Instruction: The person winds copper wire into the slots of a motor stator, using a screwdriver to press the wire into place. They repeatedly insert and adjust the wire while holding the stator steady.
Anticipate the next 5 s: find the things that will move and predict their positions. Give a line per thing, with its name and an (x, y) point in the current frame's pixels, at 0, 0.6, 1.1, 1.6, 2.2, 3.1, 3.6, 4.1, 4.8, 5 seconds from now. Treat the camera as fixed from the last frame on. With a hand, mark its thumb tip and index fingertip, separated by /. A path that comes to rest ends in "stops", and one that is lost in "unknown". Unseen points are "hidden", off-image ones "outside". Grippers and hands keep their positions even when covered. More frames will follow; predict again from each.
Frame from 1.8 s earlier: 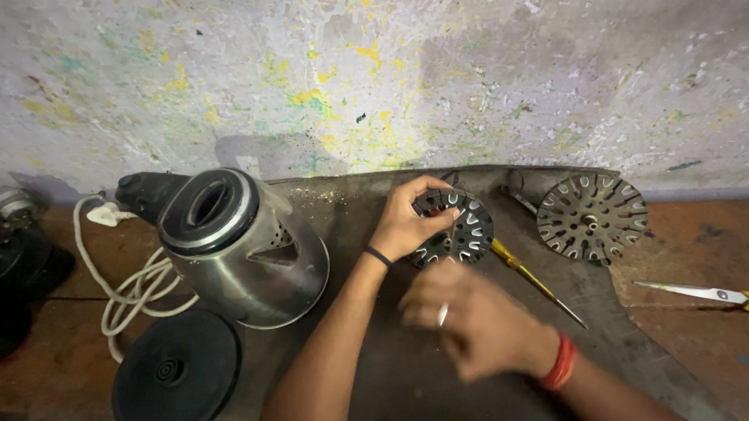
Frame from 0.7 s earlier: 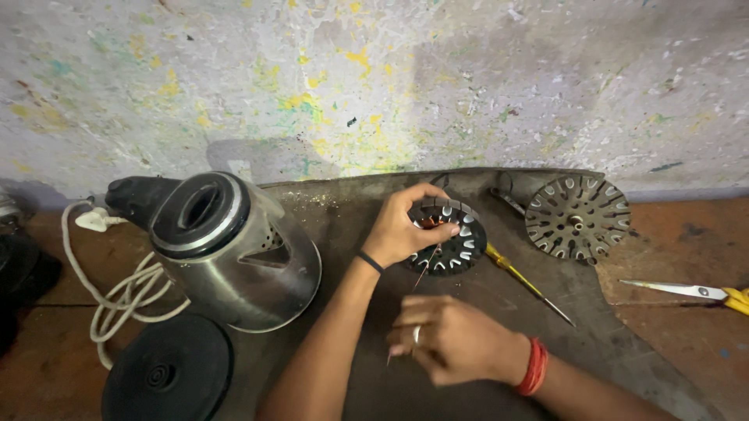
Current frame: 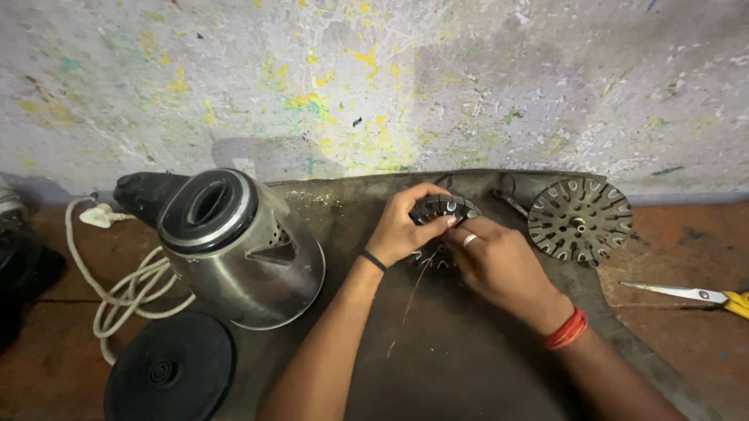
black slotted motor stator: (442, 230) (442, 235) (451, 240) (456, 242) (457, 244) (442, 231) (443, 229) (455, 234) (454, 234) (446, 234)
thin copper wire: (418, 282) (449, 248) (465, 231) (467, 232) (468, 217) hidden hidden (507, 209) (491, 293) (483, 294)
left hand: (451, 222)/(448, 201) (458, 238)/(460, 207) (462, 239)/(466, 216) (472, 254)/(465, 215) (468, 245)/(466, 199) (433, 212)/(430, 190) (434, 212)/(431, 188) (456, 223)/(446, 188) (458, 223)/(463, 183) (442, 219)/(454, 182)
right hand: (455, 248)/(450, 238) (472, 244)/(457, 234) (476, 221)/(472, 214) (473, 219)/(474, 213) (481, 223)/(476, 211) outside/(387, 396) (503, 270)/(478, 287) (522, 181)/(521, 199) (517, 184)/(517, 202) (484, 206)/(482, 209)

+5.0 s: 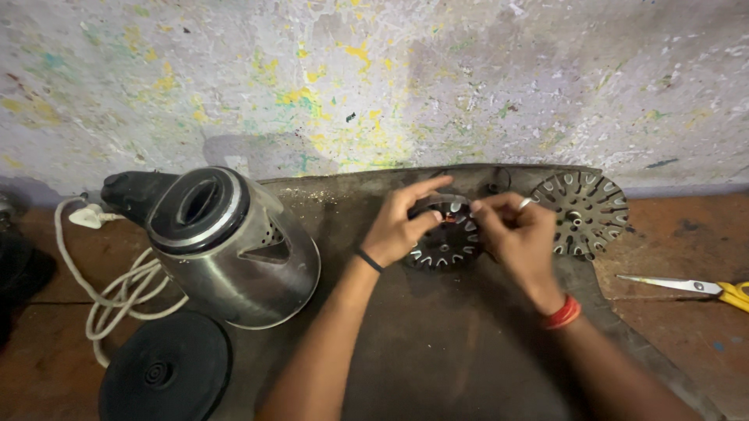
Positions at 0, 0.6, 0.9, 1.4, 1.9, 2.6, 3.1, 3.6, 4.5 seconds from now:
black slotted motor stator: (444, 232) (434, 234) (434, 232) (432, 230) (428, 229) (434, 229) stops
thin copper wire: (481, 291) (454, 295) (454, 302) (450, 297) (454, 301) (453, 294) (439, 291) (430, 279) (396, 290)
left hand: (439, 216)/(451, 179) (424, 202)/(442, 197) (424, 199)/(438, 202) (434, 202)/(427, 215) (431, 208)/(434, 214) (426, 206)/(433, 194) (438, 215)/(440, 192) (438, 215)/(442, 190) (428, 205)/(440, 195)
right hand: (481, 203)/(480, 206) (459, 222)/(466, 233) (450, 239)/(456, 245) (455, 226)/(459, 222) (462, 229)/(458, 219) (447, 263)/(444, 261) (436, 273)/(427, 272) (427, 275)/(428, 280) (431, 252)/(444, 247)

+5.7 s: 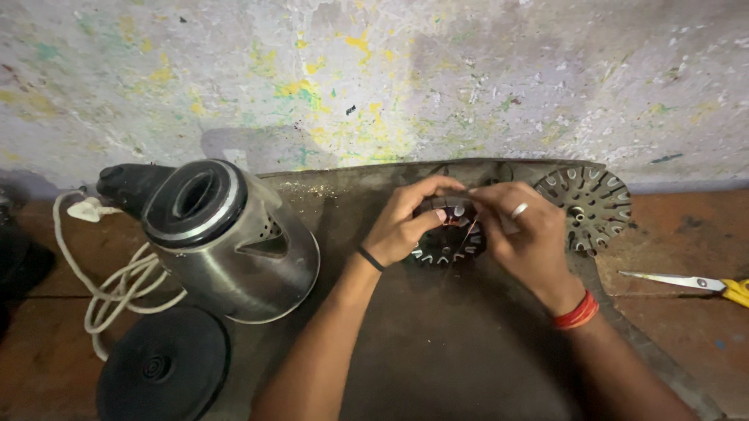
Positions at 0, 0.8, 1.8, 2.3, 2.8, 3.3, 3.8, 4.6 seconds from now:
thin copper wire: (463, 243) (431, 251) (454, 246) (470, 250) (466, 256) (466, 276) (467, 291) (451, 292)
left hand: (444, 217)/(461, 191) (436, 201)/(450, 186) (437, 201)/(442, 188) (438, 204)/(446, 186) (436, 198)/(445, 192) (436, 193)/(440, 201) (431, 198)/(434, 207) (438, 208)/(440, 185)
right hand: (481, 203)/(476, 192) (468, 206)/(486, 181) (462, 216)/(456, 201) (480, 195)/(477, 200) (480, 198)/(482, 207) (457, 219)/(463, 230) (439, 240)/(448, 251) (422, 273)/(431, 280)

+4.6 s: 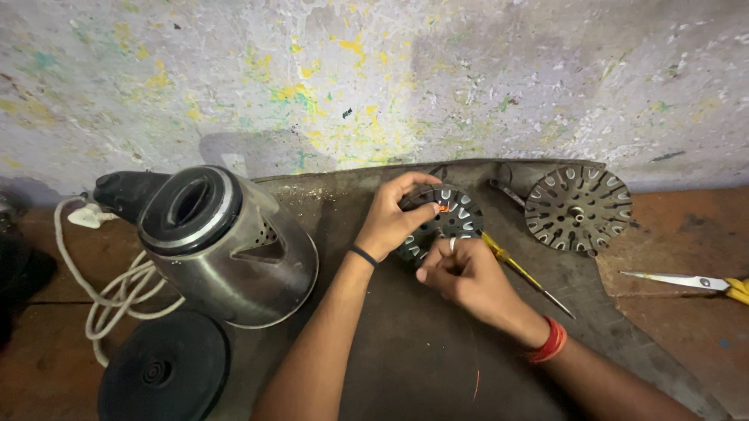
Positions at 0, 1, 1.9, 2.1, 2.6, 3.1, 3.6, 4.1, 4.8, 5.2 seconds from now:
thin copper wire: (451, 292) (426, 296) (415, 302) (416, 306) (409, 288) (425, 271) (432, 273) (421, 281) (406, 291) (411, 282)
left hand: (436, 208)/(438, 185) (442, 205)/(445, 182) (435, 203)/(444, 187) (438, 208)/(444, 189) (439, 207)/(444, 189) (442, 203)/(445, 190) (443, 208)/(446, 190) (449, 214)/(452, 198) (430, 199)/(440, 190) (432, 195)/(437, 175)
right hand: (420, 274)/(430, 281) (409, 325)/(420, 323) (399, 395)/(409, 383) (400, 420)/(408, 411) (427, 248)/(447, 271) (422, 262)/(430, 262) (431, 264)/(443, 272) (393, 416)/(389, 398) (458, 231)/(453, 208) (453, 220)/(451, 199)

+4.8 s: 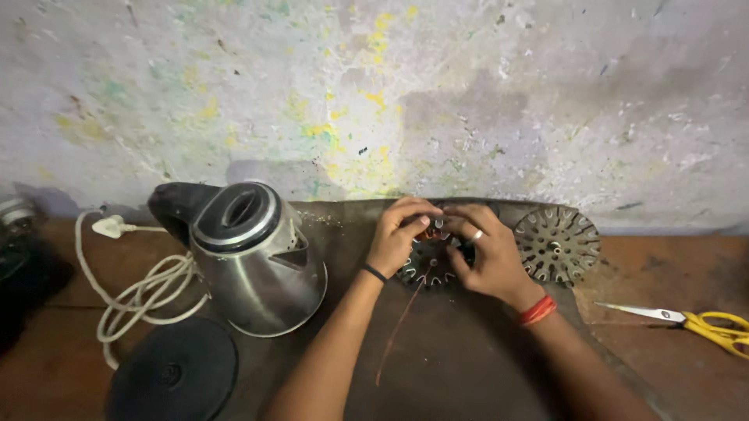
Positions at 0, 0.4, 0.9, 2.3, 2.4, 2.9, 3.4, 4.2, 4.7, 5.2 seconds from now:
black slotted motor stator: (431, 249) (435, 242) (436, 241) (437, 243) (439, 242) (448, 247) (449, 251) (447, 248) stops
thin copper wire: (406, 309) (410, 300) (421, 270) (440, 256) (444, 254) (463, 225) (463, 232) (463, 253) (444, 271) (434, 279)
left hand: (427, 222)/(436, 213) (428, 218)/(433, 199) (431, 222)/(429, 204) (433, 224)/(437, 205) (435, 223)/(439, 198) (457, 235)/(452, 201) (449, 235)/(463, 221) (439, 221)/(449, 210) (443, 223)/(444, 210) (436, 218)/(438, 213)
right hand: (454, 251)/(447, 230) (449, 241)/(446, 221) (445, 237)/(448, 220) (456, 215)/(462, 207) (458, 211)/(465, 205) (468, 206)/(472, 201) (474, 206)/(474, 196) (483, 214)/(473, 219) (474, 223)/(465, 207) (458, 230)/(457, 205)

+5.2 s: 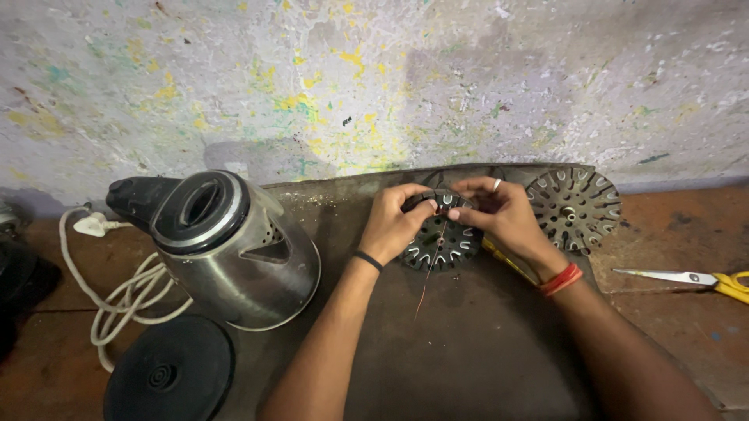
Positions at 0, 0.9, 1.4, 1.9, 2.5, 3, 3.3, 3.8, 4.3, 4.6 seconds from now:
black slotted motor stator: (441, 230) (443, 229) (446, 227) (443, 227) (446, 226) (446, 226) (443, 227) (432, 230) (429, 233) (394, 245)
thin copper wire: (431, 267) (430, 273) (429, 274) (427, 275) (422, 267) (421, 270) (444, 264) (422, 273) (400, 285) (374, 311)
yellow-handled screwdriver: (523, 272) (523, 272) (523, 272) (523, 272) (523, 272) (523, 272) (523, 272) (523, 277) (518, 165) (489, 187)
left hand: (433, 203)/(435, 198) (433, 204)/(443, 190) (443, 204)/(442, 202) (438, 199)/(437, 212) (444, 206)/(440, 191) (447, 214)/(445, 187) (450, 210)/(443, 186) (424, 207)/(429, 190) (414, 186)/(421, 194) (395, 191)/(393, 205)
right hand: (456, 216)/(455, 189) (452, 223)/(452, 204) (466, 226)/(467, 185) (433, 268)/(430, 258) (407, 289)/(412, 276) (401, 301)/(410, 297) (429, 379)/(415, 362) (500, 268)/(515, 253) (507, 180)/(509, 172) (473, 215)/(471, 205)

